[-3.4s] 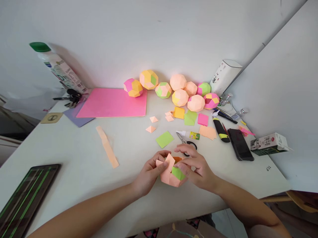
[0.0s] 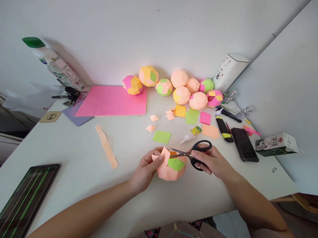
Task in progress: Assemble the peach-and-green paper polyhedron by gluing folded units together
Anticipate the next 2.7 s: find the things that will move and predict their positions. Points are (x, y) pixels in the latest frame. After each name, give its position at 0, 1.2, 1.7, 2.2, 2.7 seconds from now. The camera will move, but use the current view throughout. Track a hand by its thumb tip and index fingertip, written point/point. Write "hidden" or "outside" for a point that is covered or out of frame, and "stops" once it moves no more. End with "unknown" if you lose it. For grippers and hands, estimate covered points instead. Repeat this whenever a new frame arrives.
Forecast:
right hand: (192, 149)/(189, 157) (192, 149)/(193, 157) (192, 149)/(192, 157) (187, 158)/(186, 165) (188, 155)/(187, 160)

